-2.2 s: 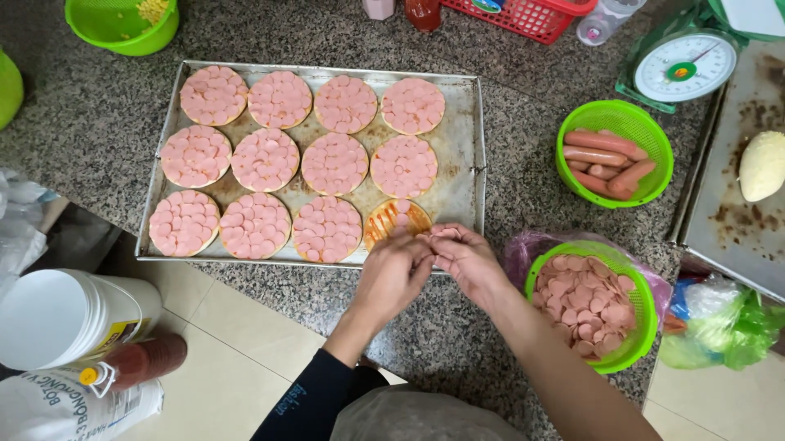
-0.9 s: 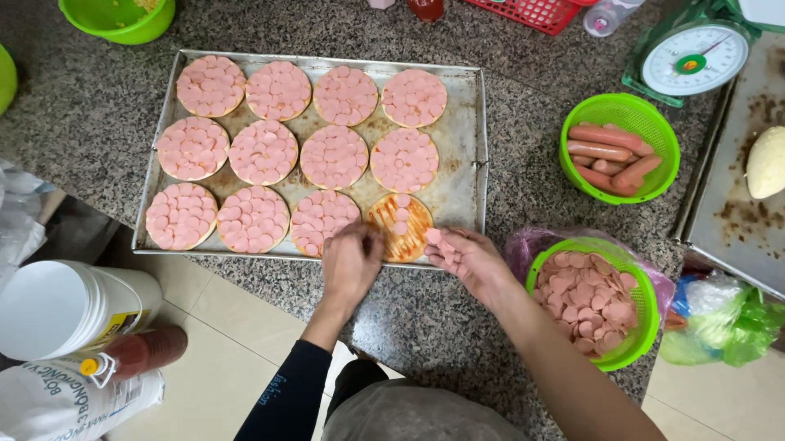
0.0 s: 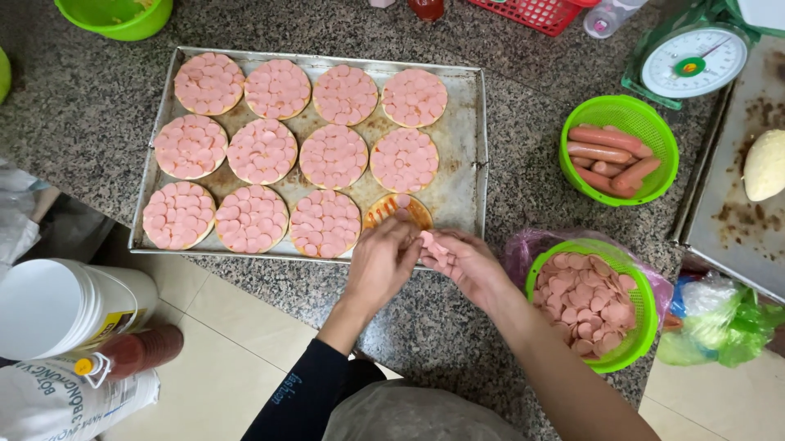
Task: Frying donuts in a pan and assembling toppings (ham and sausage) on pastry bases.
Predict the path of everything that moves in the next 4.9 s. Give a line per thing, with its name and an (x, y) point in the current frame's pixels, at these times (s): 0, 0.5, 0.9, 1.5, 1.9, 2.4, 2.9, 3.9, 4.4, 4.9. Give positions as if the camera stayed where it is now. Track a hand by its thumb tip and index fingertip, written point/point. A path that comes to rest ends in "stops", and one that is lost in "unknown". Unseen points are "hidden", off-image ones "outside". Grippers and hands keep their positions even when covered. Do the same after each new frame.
handful of pink sausage slices: (434, 249) (432, 255) (430, 252) (444, 252) (434, 251) (423, 230) (424, 216) (421, 206) (416, 215) (418, 216)
left hand: (415, 240)/(410, 231) (416, 249)/(410, 243) (404, 251)/(400, 249) (396, 253)/(394, 251) (401, 243)/(396, 242) (365, 202)/(362, 204) (377, 182)/(372, 186) (399, 197)/(396, 194) (360, 189)/(359, 190) (364, 190)/(357, 189)
right hand: (439, 235)/(429, 233) (432, 238)/(422, 239) (433, 237)/(423, 237) (443, 234)/(434, 234) (436, 230)/(424, 234) (425, 218)/(412, 214) (425, 209)/(418, 207) stops

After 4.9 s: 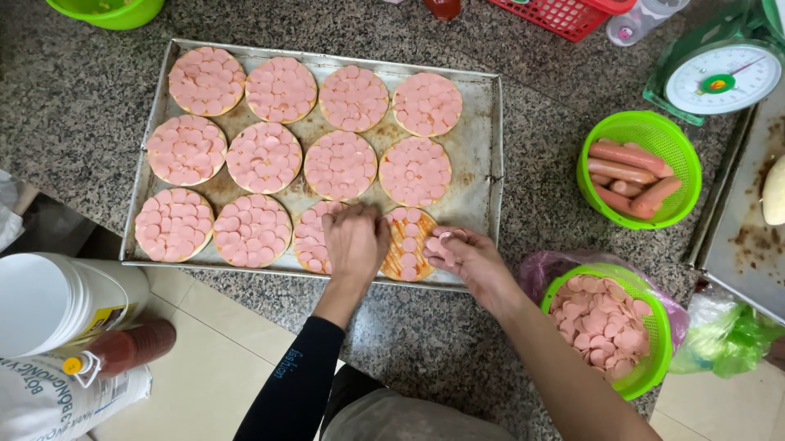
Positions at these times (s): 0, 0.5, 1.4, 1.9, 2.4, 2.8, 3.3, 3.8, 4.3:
handful of pink sausage slices: (439, 246) (430, 245) (432, 250) (431, 251) (426, 248) (419, 259) (421, 258) (418, 258) (407, 260)
left hand: (384, 219)/(377, 217) (415, 244)/(417, 232) (368, 228)/(366, 229) (380, 228)/(374, 226) (396, 236)/(394, 226) (396, 254)/(396, 245) (380, 243)/(371, 244) (372, 242)/(362, 233) (399, 260)/(401, 246)
right hand: (443, 236)/(435, 231) (433, 239)/(423, 229) (428, 242)/(418, 238) (428, 242)/(418, 240) (422, 248)/(413, 241) (415, 255)/(405, 251) (420, 254)/(408, 247) (418, 253)/(408, 249) (408, 268)/(402, 264)

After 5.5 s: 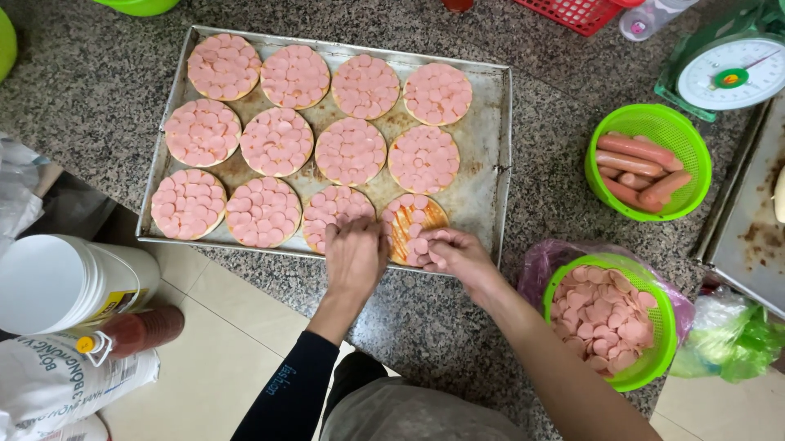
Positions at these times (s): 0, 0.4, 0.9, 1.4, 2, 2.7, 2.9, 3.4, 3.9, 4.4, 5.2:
handful of pink sausage slices: (433, 250) (428, 251) (426, 255) (435, 253) (434, 241) (430, 232) (439, 230) (442, 232) (433, 235) (427, 236) (445, 225)
left hand: (384, 235)/(377, 234) (381, 236)/(374, 238) (391, 247)/(390, 242) (392, 248)/(387, 247) (427, 255)/(423, 246) (419, 250)/(410, 253) (395, 244)/(393, 246) (399, 255)/(396, 254) (395, 246)/(390, 243) (418, 241)/(418, 229) (405, 203)/(399, 199)
right hand: (430, 246)/(420, 238) (427, 242)/(417, 239) (424, 244)/(412, 241) (436, 236)/(422, 236) (441, 222)/(419, 219) (428, 234)/(422, 214) (435, 230)/(431, 215) (439, 232)/(436, 220) (435, 231)/(430, 221) (435, 232)/(426, 225) (456, 218)/(448, 214)

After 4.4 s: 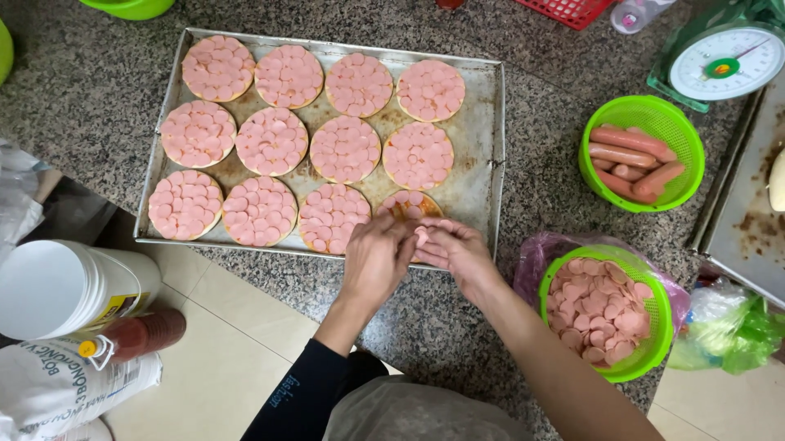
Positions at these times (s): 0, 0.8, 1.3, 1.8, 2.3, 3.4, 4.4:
handful of pink sausage slices: (423, 235) (441, 224) (433, 225) hidden hidden hidden hidden
left hand: (414, 239)/(413, 228) (400, 202)/(395, 199) (407, 205)/(403, 201) (396, 219)/(391, 219) (395, 219)/(389, 219) (393, 229)/(391, 230) (433, 227)/(426, 224)
right hand: (431, 230)/(423, 224) (452, 217)/(444, 213) (454, 211)/(437, 214) (455, 213)/(427, 217) (443, 227)/(434, 224) (443, 221)/(436, 219) (537, 217)/(522, 217)

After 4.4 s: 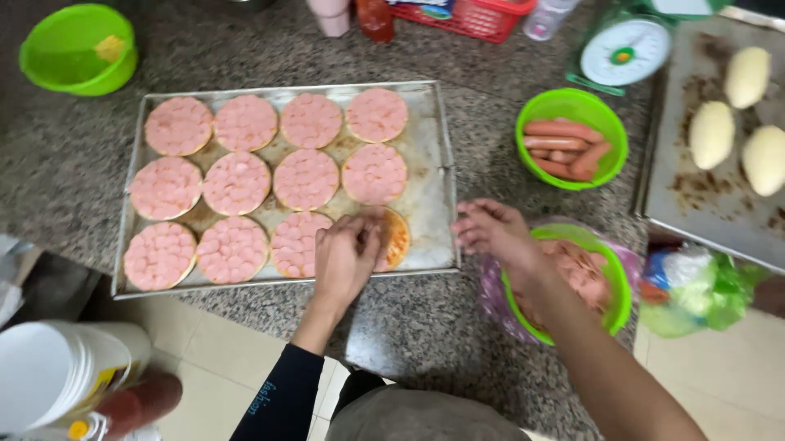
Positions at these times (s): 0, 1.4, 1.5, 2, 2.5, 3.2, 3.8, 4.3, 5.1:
handful of pink sausage slices: hidden hidden hidden (560, 265) (499, 261) (385, 239) (382, 248) (395, 238) (378, 235)
left hand: (377, 231)/(371, 230) (496, 284)/(493, 275) (497, 285)/(494, 275) (502, 286)/(497, 277) (496, 270)/(494, 258) (367, 242)/(360, 241) (362, 243)/(362, 229) (323, 225)/(319, 230) (333, 218)/(324, 222)
right hand: (472, 208)/(461, 210) (540, 297)/(533, 269) (541, 295)/(534, 273) (557, 265)/(554, 250) (502, 240)/(495, 240) (391, 227)/(381, 231) (380, 233)/(372, 235) (392, 220)/(386, 225) (378, 235)/(373, 230)

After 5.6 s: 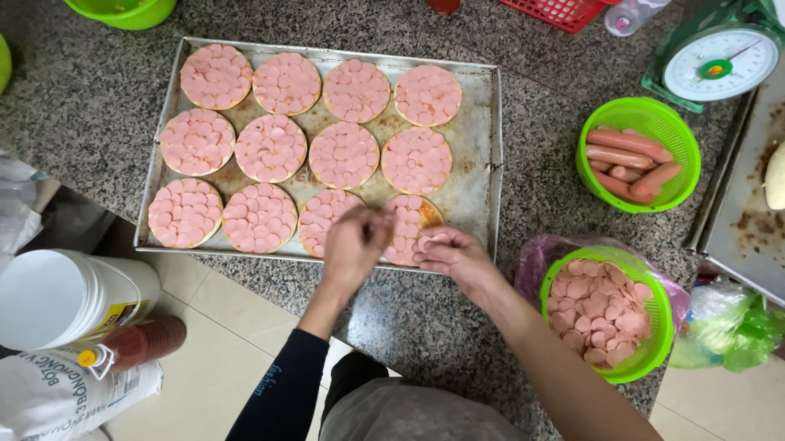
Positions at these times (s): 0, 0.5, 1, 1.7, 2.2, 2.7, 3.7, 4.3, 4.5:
left hand: (388, 227)/(387, 227) (386, 231)/(381, 230) (404, 235)/(401, 228) (381, 238)/(380, 236) (392, 237)/(384, 235) (418, 241)/(415, 235) (418, 241)/(418, 243) (423, 250)/(419, 249) (420, 245)/(411, 248)
right hand: (426, 245)/(420, 235) (432, 246)/(424, 236) (435, 228)/(418, 229) (432, 242)/(419, 232) (434, 239)/(428, 236) (439, 235)/(425, 236) (430, 248)/(423, 236) stops

